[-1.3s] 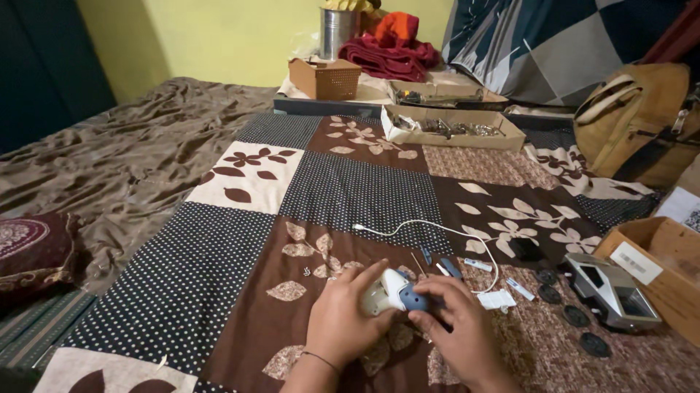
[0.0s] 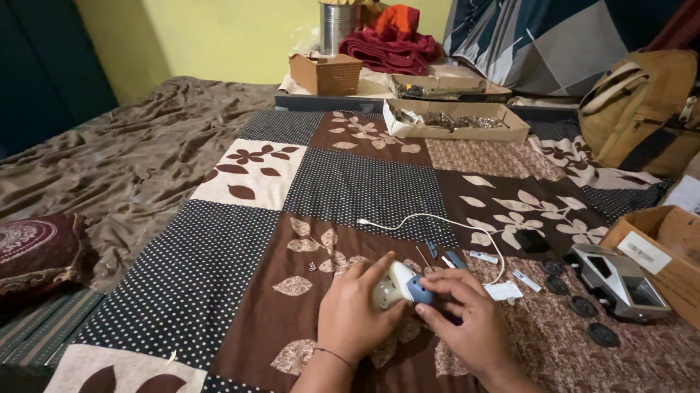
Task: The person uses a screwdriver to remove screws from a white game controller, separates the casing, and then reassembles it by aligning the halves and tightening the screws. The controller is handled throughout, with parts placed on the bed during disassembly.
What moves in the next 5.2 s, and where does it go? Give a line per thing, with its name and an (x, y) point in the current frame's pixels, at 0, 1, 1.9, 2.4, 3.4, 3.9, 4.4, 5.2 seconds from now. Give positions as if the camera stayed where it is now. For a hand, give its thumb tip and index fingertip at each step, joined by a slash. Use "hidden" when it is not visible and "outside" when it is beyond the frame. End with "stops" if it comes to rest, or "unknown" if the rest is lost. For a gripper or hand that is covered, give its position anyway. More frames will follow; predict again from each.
white game controller: (394, 285) (394, 283) (402, 287) (408, 287) (390, 279) (365, 267) (349, 263) (358, 265)
blue controller grip cover: (421, 290) (422, 290) (442, 304) (449, 305) (416, 315) (449, 301) (434, 299) (412, 296)
left hand: (403, 305)/(391, 253) (408, 299)/(391, 253) (417, 298)/(403, 261) (421, 301)/(403, 264) (390, 299)/(379, 269) (378, 293)/(345, 257) (365, 286)/(326, 253) (369, 293)/(330, 260)
right hand: (419, 308)/(420, 285) (415, 309)/(421, 273) (426, 305)/(430, 276) (428, 308)/(435, 268) (419, 324)/(407, 304) (429, 296)/(433, 268) (424, 293)/(417, 265) (418, 309)/(412, 280)

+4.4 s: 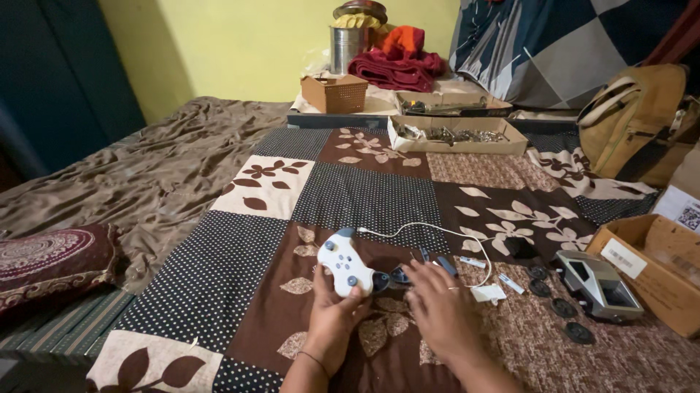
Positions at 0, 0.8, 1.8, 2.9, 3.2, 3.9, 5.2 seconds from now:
white game controller: (346, 265) (353, 267) (350, 265) (353, 266) (354, 265) (376, 273) (378, 274)
blue controller grip cover: (421, 297) (404, 296) (402, 316) (410, 309) (415, 298) (402, 302) (405, 303)
left hand: (359, 285)/(326, 256) (362, 291)/(329, 263) (361, 291)/(327, 258) (359, 289)/(331, 261) (360, 289)/(332, 259) (378, 297)/(356, 261) (381, 302)/(358, 262)
right hand: (414, 293)/(408, 267) (408, 308)/(405, 281) (421, 294)/(413, 287) (400, 318)/(406, 296) (401, 306)/(406, 284) (391, 319)/(402, 298) (393, 321)/(406, 301)

